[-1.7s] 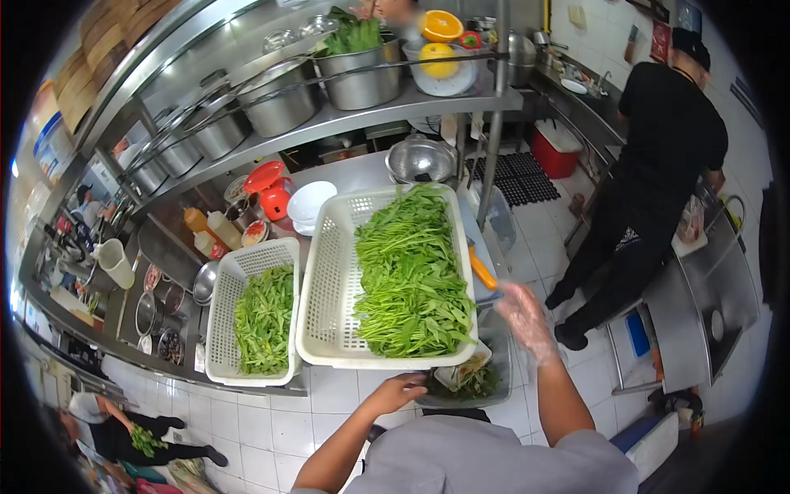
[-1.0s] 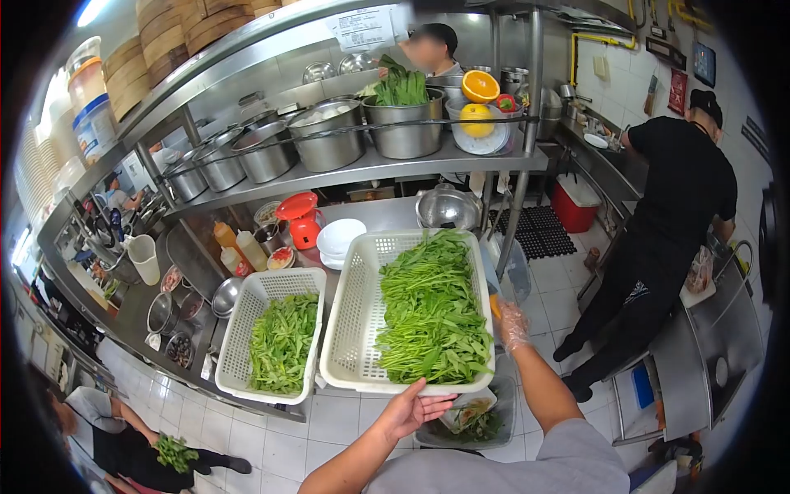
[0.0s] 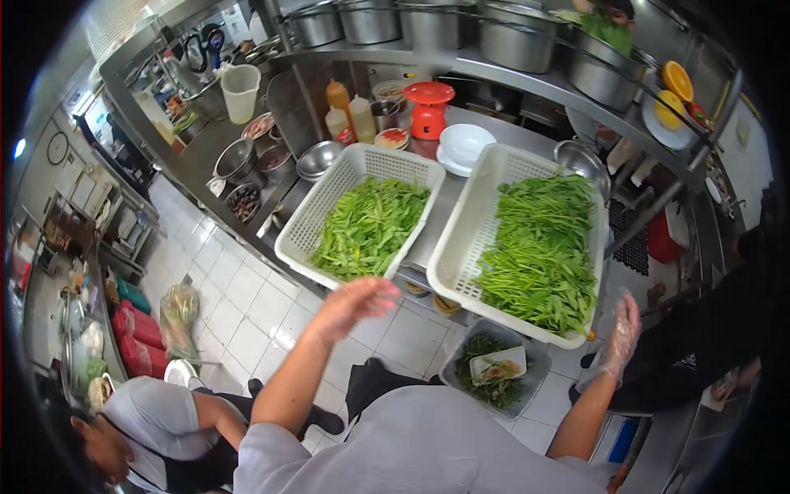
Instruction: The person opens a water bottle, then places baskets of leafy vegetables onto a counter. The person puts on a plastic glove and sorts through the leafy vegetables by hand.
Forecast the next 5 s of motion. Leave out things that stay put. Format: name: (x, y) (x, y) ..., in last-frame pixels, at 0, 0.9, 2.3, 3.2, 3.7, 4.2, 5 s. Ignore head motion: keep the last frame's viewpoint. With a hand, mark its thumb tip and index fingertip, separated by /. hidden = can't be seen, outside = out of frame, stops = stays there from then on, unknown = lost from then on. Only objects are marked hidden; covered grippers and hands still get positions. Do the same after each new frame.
bunch of leafy green stalks: hidden (360, 201) (352, 189) (339, 190) (351, 192) (345, 204) (356, 207)
left hand: (376, 281)/(391, 286) (347, 208)/(359, 192) (322, 199)/(321, 189) (322, 204)/(331, 208) (330, 214)/(335, 218) (338, 227)/(339, 226) (338, 220)/(344, 225)
right hand: (619, 304)/(622, 295) (477, 268)/(481, 263) (468, 274)/(472, 269) (463, 274)/(468, 270) (396, 219)/(393, 209) (357, 216)/(355, 210) (346, 238)/(354, 252)

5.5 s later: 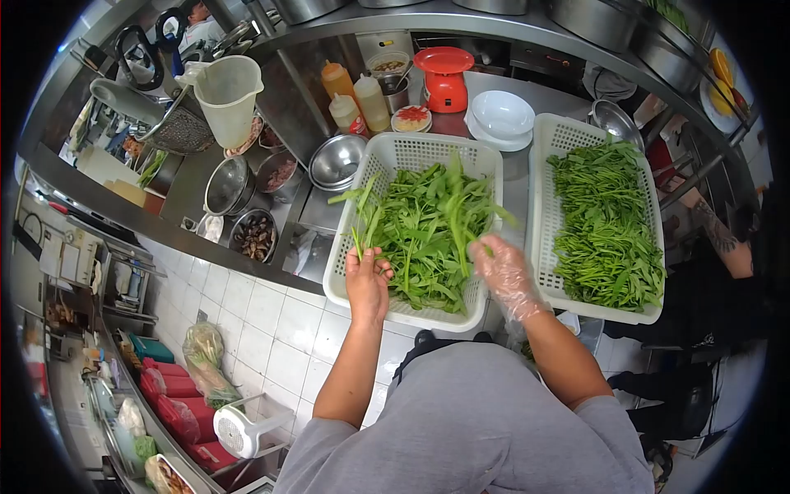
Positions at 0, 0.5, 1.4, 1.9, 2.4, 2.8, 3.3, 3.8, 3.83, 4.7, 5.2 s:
bunch of leafy green stalks: (459, 220) (404, 218) (436, 224) (555, 240) (570, 266) (553, 275) (505, 279) (471, 271) (470, 272) (445, 247) (452, 237)
left hand: (368, 250)/(367, 248) (390, 252)/(391, 250) (420, 254)/(420, 256) (408, 255)/(406, 256) (427, 263)/(423, 278) (443, 277)/(426, 279) (428, 256)/(429, 267) (404, 256)/(410, 272) (403, 257)/(410, 273) (400, 241)/(408, 232) (429, 237)/(432, 235)
right hand: (473, 246)/(476, 248) (464, 254)/(460, 239) (462, 252)/(462, 246) (577, 198)/(568, 198) (600, 210)/(592, 213) (584, 222)/(573, 227) (482, 287)/(475, 271) (435, 282)/(424, 266) (434, 283)/(423, 267) (435, 265)/(442, 270) (432, 246)/(428, 251)

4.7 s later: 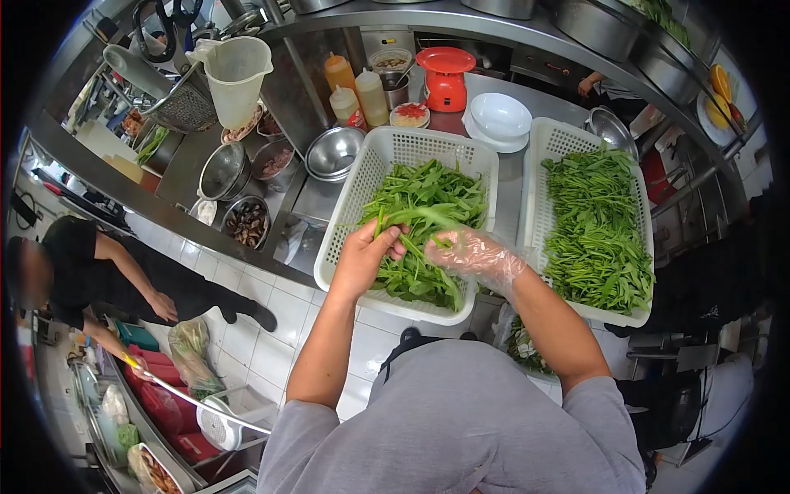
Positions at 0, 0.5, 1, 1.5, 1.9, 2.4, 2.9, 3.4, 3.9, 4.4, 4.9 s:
bunch of leafy green stalks: (439, 238) (447, 229) (439, 237) (477, 216) (478, 261) (465, 219) (473, 212) (469, 205) (493, 212) (504, 239) (673, 241)
green stem trimmings: hidden hidden hidden (297, 217) (298, 231) (364, 224) (367, 201) (378, 202) (399, 188) (470, 205) (418, 216)
left hand: (395, 230)/(404, 222) (424, 228)/(427, 226) (413, 226)/(416, 218) (345, 234)/(351, 229) (328, 242)/(333, 234) (369, 241)/(374, 236) (383, 227)/(387, 226) (386, 231)/(390, 229) (413, 219)/(415, 222) (476, 236)/(472, 231) (430, 242)/(429, 242)
right hand: (428, 255)/(435, 262) (426, 237)/(423, 242) (425, 218)/(419, 225) (495, 166)/(495, 174) (424, 264)/(430, 255) (419, 225)/(415, 218) (427, 218)/(425, 217) (434, 214)/(430, 210) (465, 216)/(459, 203) (501, 226)/(501, 221) (625, 229)/(628, 216)

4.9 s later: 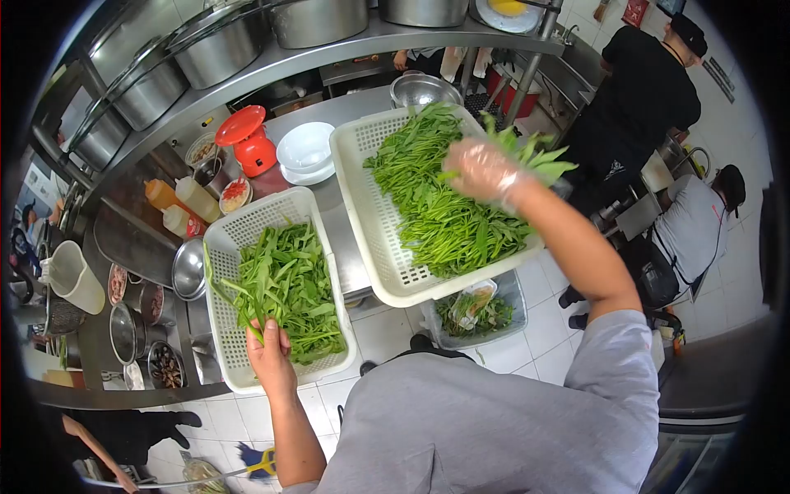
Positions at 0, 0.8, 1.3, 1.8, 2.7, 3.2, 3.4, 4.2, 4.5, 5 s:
green stem trimmings: (247, 306) (526, 315) hidden hidden hidden hidden hidden hidden hidden hidden
bunch of leafy green stalks: hidden hidden hidden hidden (297, 294) (485, 277) (543, 297) (417, 323) (357, 335) (411, 316)
left hand: (269, 321)/(270, 321) (508, 331)/(506, 307) (270, 323)/(271, 316) (320, 338)/(317, 333) (280, 283)/(280, 274) (463, 318)/(463, 299) (455, 336)/(459, 313) (264, 317)/(262, 314) (332, 335)/(331, 329) (255, 326)/(251, 322)
right hand: (454, 184)/(452, 168) (585, 185)/(553, 171) (480, 263)/(477, 260) (480, 256)/(477, 257) (294, 293)/(288, 285) (523, 201)/(525, 226) (580, 232)/(570, 241) (392, 293)/(386, 287) (326, 321)/(323, 315) (416, 250)/(420, 265)

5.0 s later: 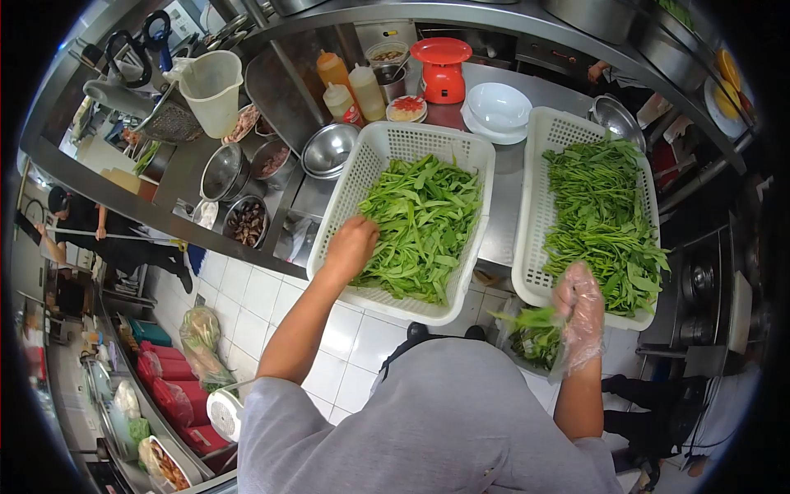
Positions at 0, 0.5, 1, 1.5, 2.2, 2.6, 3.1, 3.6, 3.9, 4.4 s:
bunch of leafy green stalks: (538, 317) (543, 325) (537, 322) (447, 250) (440, 237) (446, 244) (502, 234) (527, 297) (499, 310) (476, 300)
left hand: (377, 236)/(375, 230) (379, 216)/(375, 209) (385, 228)/(388, 212) (421, 248)/(420, 235) (403, 243)/(396, 219) (418, 245)/(414, 243) (386, 250)/(391, 244) (405, 271)/(412, 267) (418, 252)/(417, 244) (440, 272)/(442, 268)
right hand: (579, 264)/(573, 278) (574, 269)/(572, 277) (556, 266)/(557, 272) (445, 250)/(444, 236) (458, 238)/(456, 230) (440, 240)/(443, 215) (541, 188)/(524, 190) (574, 231)/(561, 239) (490, 250)/(483, 253) (463, 252)/(462, 254)

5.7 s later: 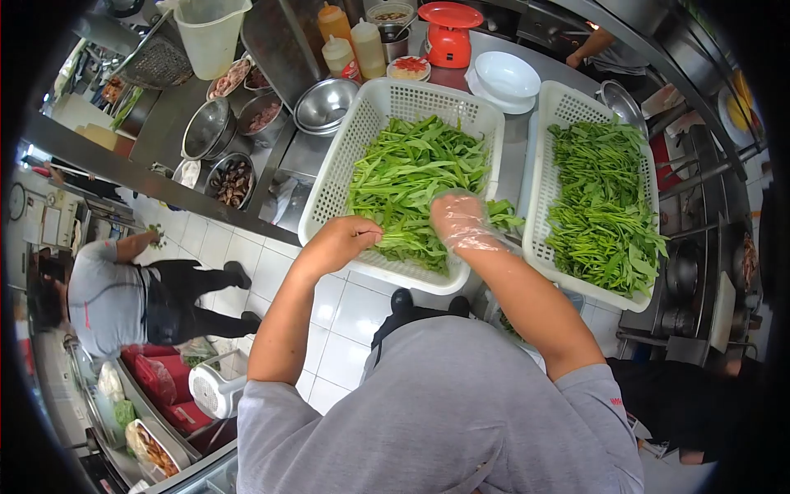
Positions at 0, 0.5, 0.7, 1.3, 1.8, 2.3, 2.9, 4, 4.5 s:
bunch of leafy green stalks: (494, 217) (503, 213) (510, 230) (471, 223) (502, 232) (708, 200) hidden hidden hidden
handful of leafy greens: hidden hidden hidden hidden hidden hidden hidden (392, 148) (412, 156)
left hand: (376, 234)/(377, 236) (358, 212)/(361, 209) (378, 209)/(380, 200) (449, 222)/(449, 204) (476, 233)/(474, 230) (567, 324)/(571, 318) (579, 335)/(581, 328) (380, 153)/(386, 152) (411, 185)/(413, 165)
right hand: (443, 211)/(446, 213) (503, 172)/(496, 170) (521, 186)/(510, 188) (476, 225)/(470, 209) (481, 236)/(485, 222) (661, 176)/(663, 167) (661, 200)/(660, 184) (594, 270)/(595, 266) (589, 266)/(590, 260)

